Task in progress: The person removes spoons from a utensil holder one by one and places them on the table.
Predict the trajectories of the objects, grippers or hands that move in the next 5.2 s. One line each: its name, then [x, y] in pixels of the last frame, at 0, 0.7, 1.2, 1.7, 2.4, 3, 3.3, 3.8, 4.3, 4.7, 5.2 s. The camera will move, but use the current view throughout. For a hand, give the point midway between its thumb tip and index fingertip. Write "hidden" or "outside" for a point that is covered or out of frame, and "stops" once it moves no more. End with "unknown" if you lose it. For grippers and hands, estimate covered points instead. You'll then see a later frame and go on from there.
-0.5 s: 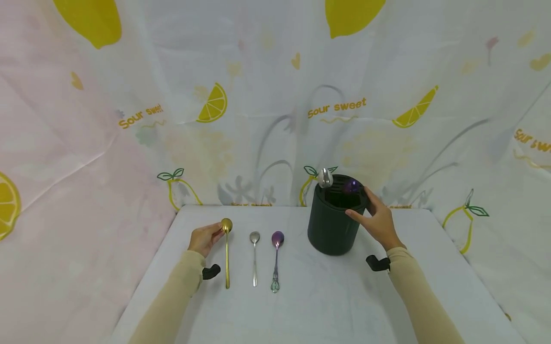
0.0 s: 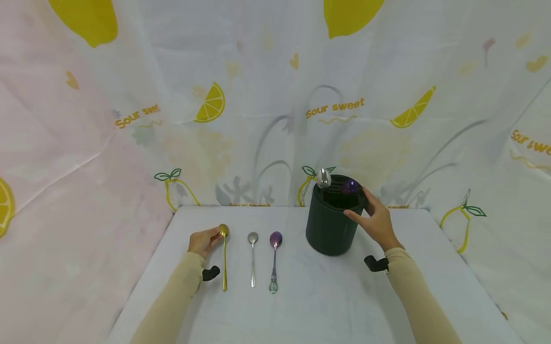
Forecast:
gold spoon: [225, 253] [225, 252] [227, 257] [251, 256] stops
left hand: [215, 229] [218, 232] [219, 236] [212, 237] [227, 221] [267, 195] [289, 187] [316, 187] [330, 184] [337, 188] [342, 189]

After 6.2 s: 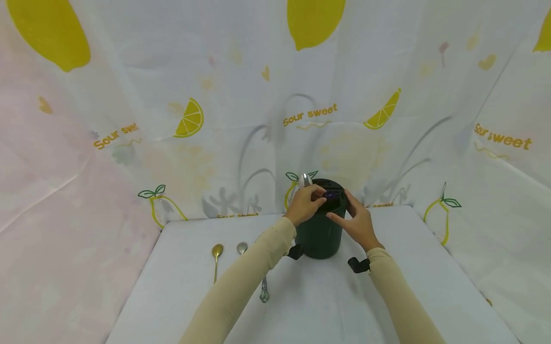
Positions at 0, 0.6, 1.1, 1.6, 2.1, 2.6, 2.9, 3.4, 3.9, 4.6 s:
dark purple spoon with plain handle: [330, 198] [327, 195] [324, 191] [317, 185] [313, 179] [293, 182] [273, 184] [233, 197] [200, 210] [176, 241]
left hand: [322, 197] [318, 192] [316, 184] [308, 169] [302, 164] [281, 163] [258, 164] [217, 172] [184, 186] [163, 214]

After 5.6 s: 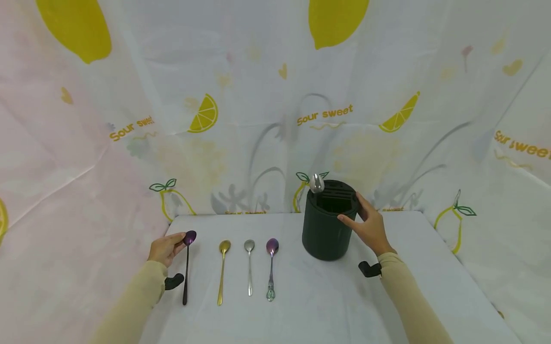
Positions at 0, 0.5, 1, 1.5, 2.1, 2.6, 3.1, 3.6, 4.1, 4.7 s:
dark purple spoon with plain handle: [188, 264] [187, 264] [189, 266] [190, 269] [191, 269] [189, 271] stops
left hand: [179, 234] [181, 238] [184, 242] [185, 245] [185, 247] [183, 248] [178, 247] [184, 225] [205, 198] [241, 185]

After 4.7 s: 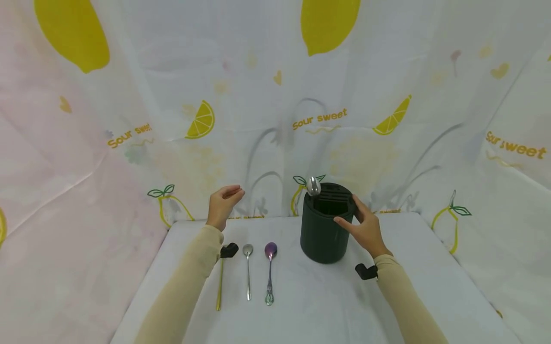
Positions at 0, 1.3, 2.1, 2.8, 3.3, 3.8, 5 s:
silver spoon with black patterned handle: [313, 187] [313, 187] [313, 188] [312, 189] [314, 188] [316, 187] [295, 189]
left hand: [238, 189] [288, 190] [302, 188] [305, 188] [305, 187] [306, 179] [279, 173]

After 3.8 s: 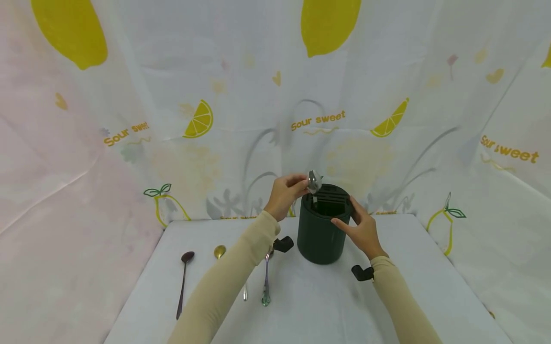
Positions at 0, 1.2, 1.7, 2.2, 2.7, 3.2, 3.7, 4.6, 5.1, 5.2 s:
silver spoon with black patterned handle: [314, 188] [294, 190] [277, 216] [247, 227] [219, 239] [202, 249] [193, 258] [196, 267] stops
left hand: [304, 180] [278, 174] [261, 191] [231, 200] [205, 210] [189, 218] [182, 229] [186, 238] stops

